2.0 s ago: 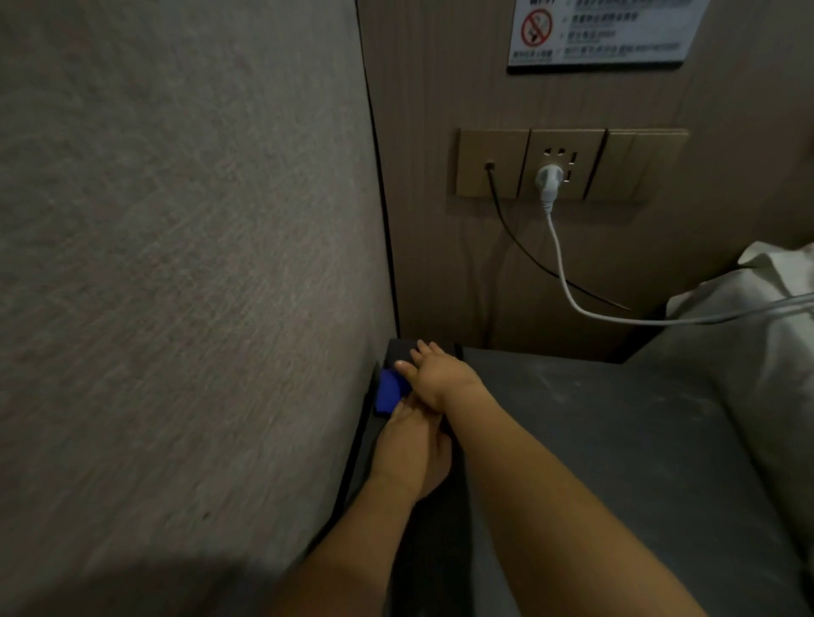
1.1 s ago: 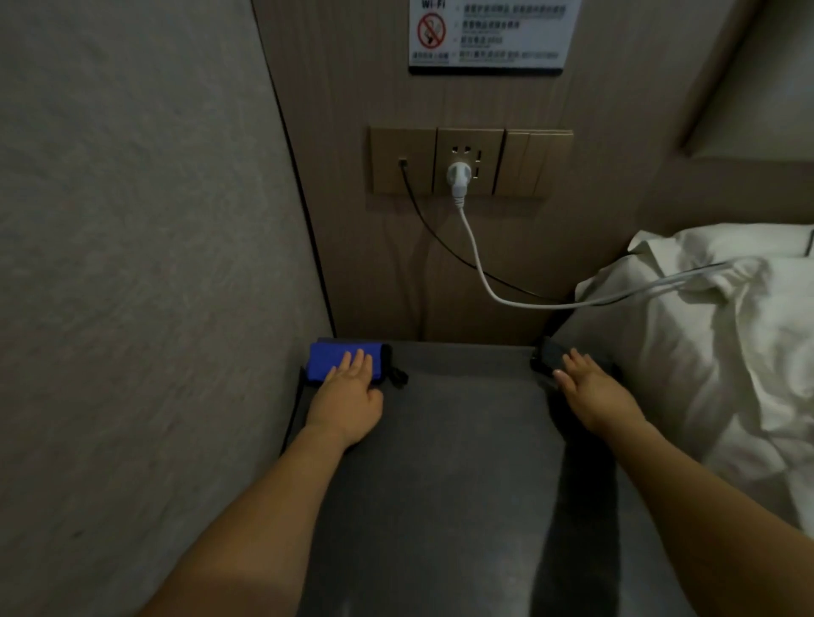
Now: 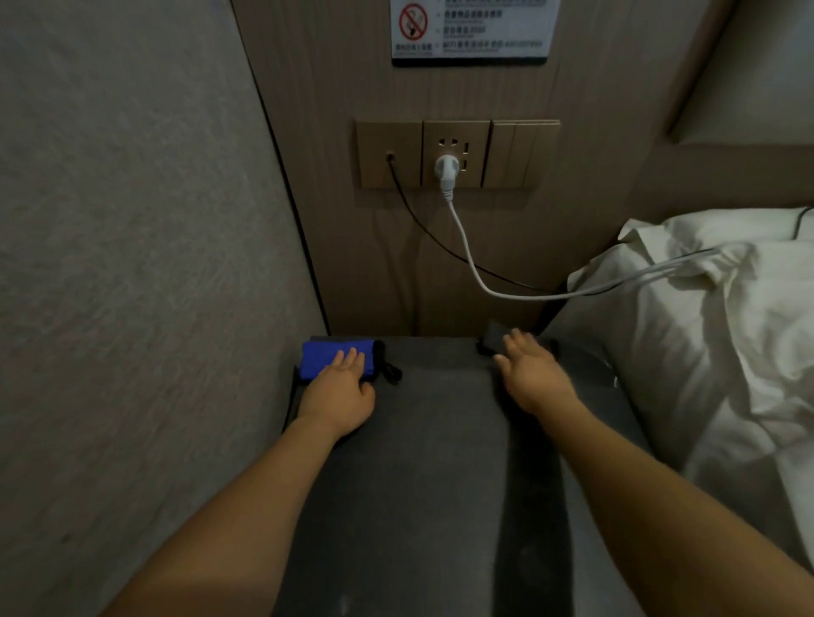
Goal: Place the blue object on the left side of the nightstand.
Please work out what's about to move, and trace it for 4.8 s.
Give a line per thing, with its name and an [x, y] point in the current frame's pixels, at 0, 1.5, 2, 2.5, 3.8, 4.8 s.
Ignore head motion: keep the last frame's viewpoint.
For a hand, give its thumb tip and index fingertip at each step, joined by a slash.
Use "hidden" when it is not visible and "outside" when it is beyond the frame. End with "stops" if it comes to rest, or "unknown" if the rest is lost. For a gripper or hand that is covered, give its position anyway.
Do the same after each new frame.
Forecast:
blue folded cloth with black trim: [341, 359] [350, 357] [339, 341] [355, 341] [331, 352] [329, 358]
black folded cloth: [514, 342] [425, 373] [439, 367] [438, 370] [450, 393] [506, 404]
left hand: [368, 379]/[358, 345] [355, 379]/[342, 353] [320, 339]/[313, 340] [347, 349]/[338, 341] [357, 373]/[339, 339] [336, 394]/[349, 397]
right hand: [496, 353]/[508, 332] [393, 383]/[403, 357] [408, 375]/[432, 350] [408, 377]/[429, 350] [424, 411]/[434, 376] [482, 431]/[494, 421]

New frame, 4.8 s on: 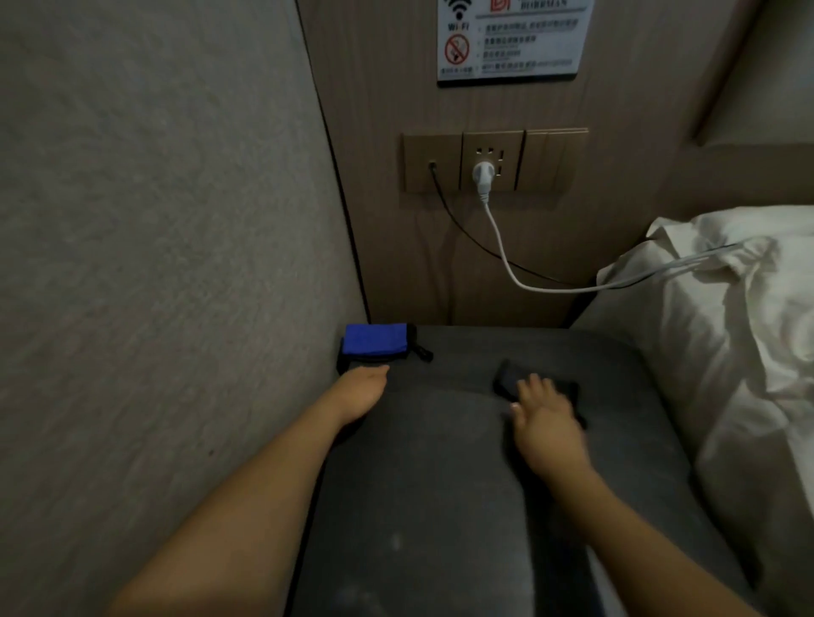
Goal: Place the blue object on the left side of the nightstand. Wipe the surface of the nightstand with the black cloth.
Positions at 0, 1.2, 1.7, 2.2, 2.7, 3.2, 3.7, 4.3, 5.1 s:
black folded cloth: [537, 385] [503, 404] [614, 388] [615, 417] [410, 430] [379, 430] [441, 452] [635, 437] [652, 456]
left hand: [386, 371]/[396, 376] [377, 397]/[366, 368] [382, 414]/[367, 375] [374, 395]/[368, 386] [370, 390]/[364, 402] [376, 393]/[366, 423] [381, 402]/[373, 389] [382, 408]/[374, 384] [378, 428]/[375, 390]
right hand: [515, 408]/[526, 402] [484, 426]/[486, 392] [600, 410]/[606, 385] [593, 450]/[604, 449] [382, 455]/[397, 434] [334, 478]/[347, 464] [429, 494]/[428, 487] [629, 466]/[629, 446] [637, 487]/[640, 483]

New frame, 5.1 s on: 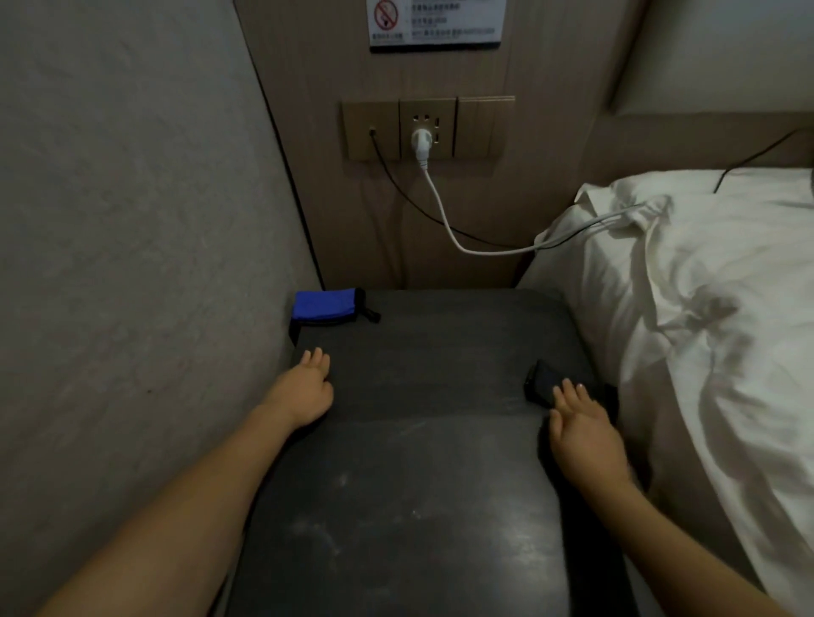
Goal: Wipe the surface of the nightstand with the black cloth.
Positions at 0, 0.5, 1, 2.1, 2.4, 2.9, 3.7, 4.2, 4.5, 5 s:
black folded cloth: [570, 389] [372, 408] [324, 426] [539, 409] [566, 405] [577, 418] [393, 447] [329, 453] [319, 468] [465, 453]
left hand: [326, 381]/[324, 349] [318, 371]/[319, 357] [343, 384]/[331, 352] [346, 386]/[332, 352] [346, 386]/[331, 352] [351, 396]/[333, 359] [340, 399]/[334, 374] [343, 402]/[336, 374] [343, 401]/[338, 373] [349, 408]/[337, 375]
right hand: [555, 415]/[561, 414] [349, 446]/[358, 440] [271, 473]/[275, 468] [534, 443]/[534, 436] [561, 434]/[561, 425] [563, 445]/[566, 434] [374, 490]/[381, 476] [276, 504]/[287, 501] [285, 526]/[287, 501] [458, 493]/[455, 480]

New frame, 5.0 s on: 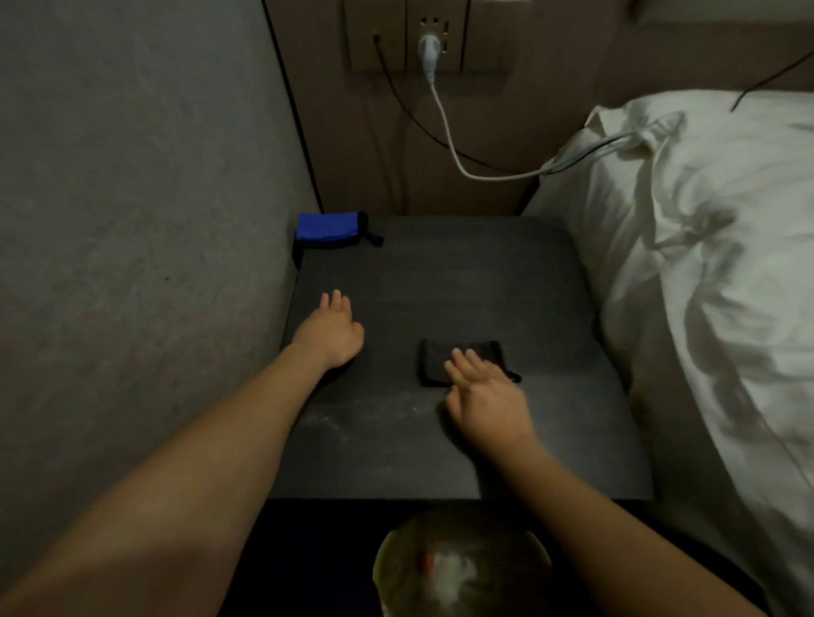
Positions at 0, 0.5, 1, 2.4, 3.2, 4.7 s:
black folded cloth: [462, 361] [547, 340] [561, 355] [417, 370] [563, 317] [319, 387]
left hand: [353, 321]/[340, 293] [354, 323]/[339, 294] [356, 338]/[344, 303] [352, 324]/[346, 305] [351, 327]/[345, 305] [346, 325]/[344, 307]
right hand: [455, 394]/[452, 387] [538, 367]/[539, 356] [547, 380]/[554, 373] [412, 406]/[409, 401] [561, 330]/[554, 312] [254, 450]/[269, 425]

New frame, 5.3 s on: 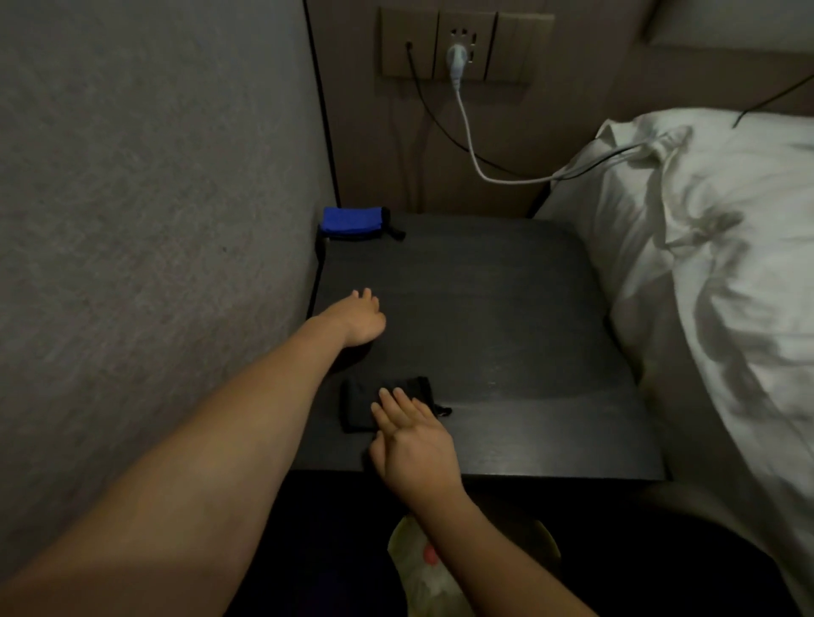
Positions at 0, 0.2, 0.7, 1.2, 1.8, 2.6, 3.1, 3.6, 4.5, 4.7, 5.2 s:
black folded cloth: [385, 402] [448, 400] [566, 356] [583, 336] [515, 399] [336, 393] [480, 416] [585, 401] [596, 349] [606, 398] [430, 418]
left hand: [376, 311]/[368, 294] [378, 311]/[371, 293] [384, 335]/[373, 301] [394, 341]/[373, 304] [370, 326]/[364, 314] [377, 325]/[364, 317] [394, 350]/[375, 323] [388, 348]/[375, 322] [380, 349]/[374, 322] [384, 349]/[376, 325] [380, 362]/[373, 335]
right hand: [377, 439]/[368, 425] [440, 434]/[432, 420] [562, 386]/[561, 366] [573, 351]/[576, 342] [495, 437]/[495, 431] [298, 448]/[300, 427] [476, 455]/[467, 435] [581, 432]/[571, 417] [588, 368]/[584, 342] [593, 425]/[591, 403] [406, 463]/[411, 446]

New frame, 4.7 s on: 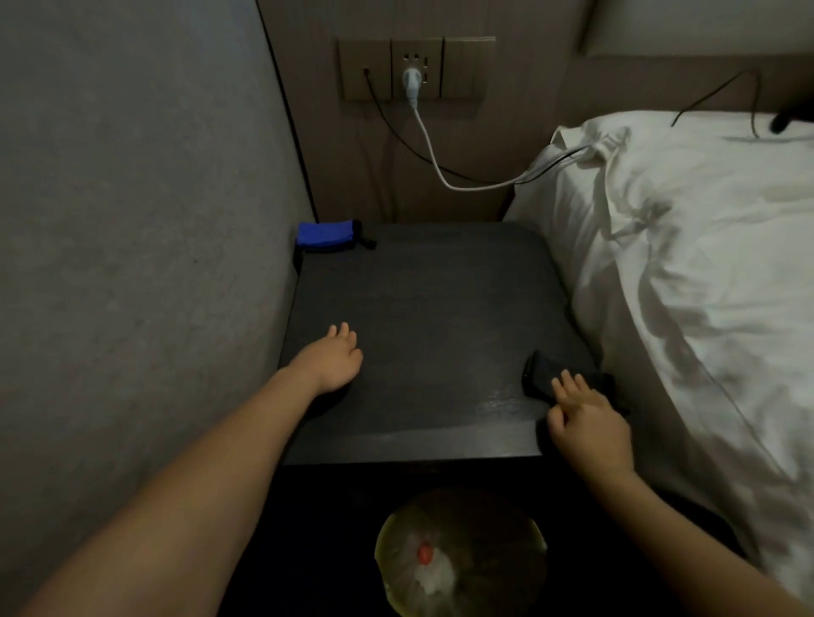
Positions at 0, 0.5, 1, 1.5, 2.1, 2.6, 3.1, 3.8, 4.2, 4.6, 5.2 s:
black folded cloth: [567, 380] [402, 409] [320, 412] [330, 436] [500, 429] [573, 407] [570, 360] [379, 410] [332, 418] [548, 432] [561, 366]
left hand: [357, 348]/[351, 327] [353, 361]/[348, 337] [348, 365]/[352, 335] [354, 361]/[354, 334] [362, 369]/[351, 338] [360, 370]/[350, 340] [361, 369]/[350, 338] [350, 354]/[346, 338] stops
right hand: [556, 405]/[556, 387] [379, 451]/[387, 437] [260, 456]/[266, 448] [319, 490]/[313, 467] [501, 494]/[491, 454] [560, 449]/[566, 434] [558, 380]/[560, 357] [362, 456]/[368, 441] [315, 481]/[313, 467] [536, 478]/[531, 467] [543, 385]/[554, 361]

